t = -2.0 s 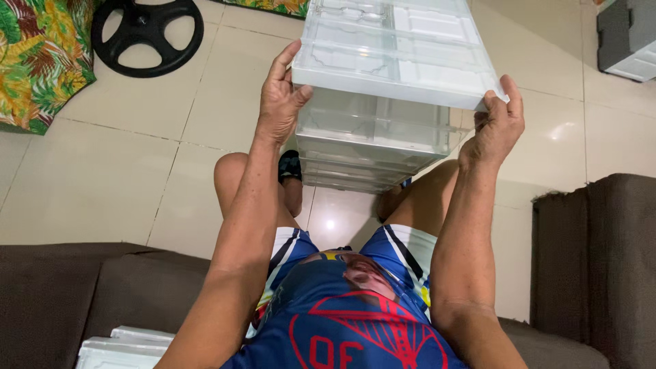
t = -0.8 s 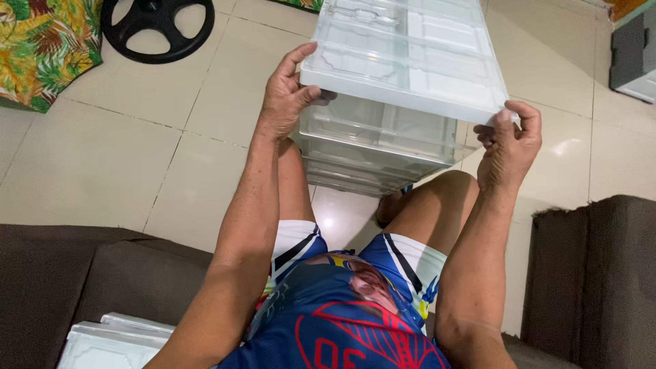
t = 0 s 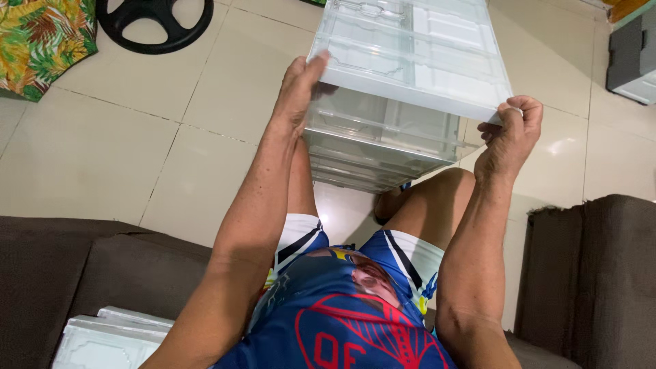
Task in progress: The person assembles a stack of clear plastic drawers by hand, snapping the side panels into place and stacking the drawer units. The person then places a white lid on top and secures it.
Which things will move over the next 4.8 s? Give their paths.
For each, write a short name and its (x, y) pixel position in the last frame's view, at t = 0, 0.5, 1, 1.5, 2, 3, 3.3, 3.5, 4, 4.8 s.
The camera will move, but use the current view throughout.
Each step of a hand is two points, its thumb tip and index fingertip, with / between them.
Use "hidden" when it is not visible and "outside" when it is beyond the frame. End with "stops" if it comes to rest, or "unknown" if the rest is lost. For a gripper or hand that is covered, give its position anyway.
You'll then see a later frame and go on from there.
white plastic lid: (408, 53) (409, 53) (410, 53) (412, 53) (418, 51) (432, 58) (426, 51) (423, 51) (415, 51) (424, 52)
clear plastic drawer stack: (383, 139) (383, 139) (383, 139) (380, 139) (384, 139) (397, 146) (384, 141) stops
left hand: (325, 52)/(330, 54) (329, 57)/(333, 70) (329, 59)/(333, 76) (340, 94)/(340, 88) (341, 91)/(342, 85) (339, 83)/(344, 81) (332, 81)/(339, 84) (324, 89)/(344, 84) (333, 100)/(354, 81) (339, 100)/(361, 77)
right hand: (505, 109)/(512, 104) (502, 100)/(510, 104) (371, 104)/(387, 66) (355, 95)/(360, 74) (458, 109)/(492, 87) (501, 128)/(532, 102) (411, 119)/(426, 91) (381, 104)/(392, 83) (367, 96)/(382, 84) (368, 94)/(382, 82)

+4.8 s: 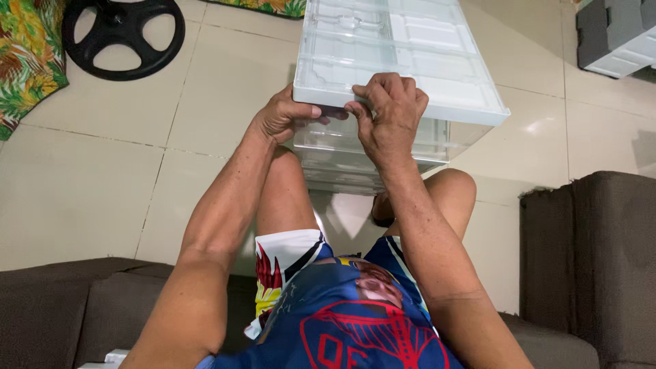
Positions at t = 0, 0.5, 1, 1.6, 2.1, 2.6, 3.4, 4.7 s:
clear plastic drawer stack: (364, 150) (364, 150) (363, 152) (363, 151) (363, 147) (363, 147) (380, 148) (398, 158)
left hand: (316, 112)/(336, 85) (319, 114)/(332, 91) (324, 119)/(339, 96) (327, 119)/(337, 93) (318, 121)/(339, 95) (323, 115)/(335, 91) (327, 89)/(282, 59) (464, 120)/(473, 94)
right hand: (343, 104)/(355, 90) (341, 108)/(349, 90) (341, 108)/(350, 92) (341, 111)/(350, 91) (338, 110)/(349, 91) (343, 108)/(351, 92) (500, 123)/(492, 122) (475, 131)/(465, 116)

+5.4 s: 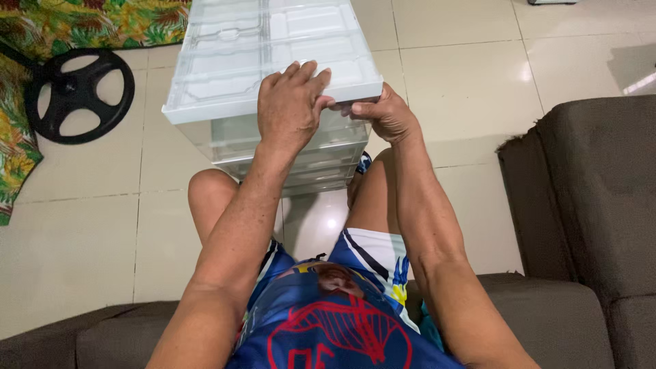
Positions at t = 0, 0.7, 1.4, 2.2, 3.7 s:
white plastic lid: (272, 56) (281, 56) (283, 61) (296, 71) (325, 73)
clear plastic drawer stack: (297, 149) (297, 136) (289, 135) (295, 139) (329, 146)
left hand: (331, 99)/(326, 70) (200, 87)/(150, 76) (165, 119)/(200, 130) (235, 108)/(261, 103) (255, 107)/(230, 99)
right hand: (354, 107)/(347, 86) (390, 81)/(375, 86) (379, 105)/(371, 100) (378, 117)/(378, 104) (362, 131)/(383, 125)

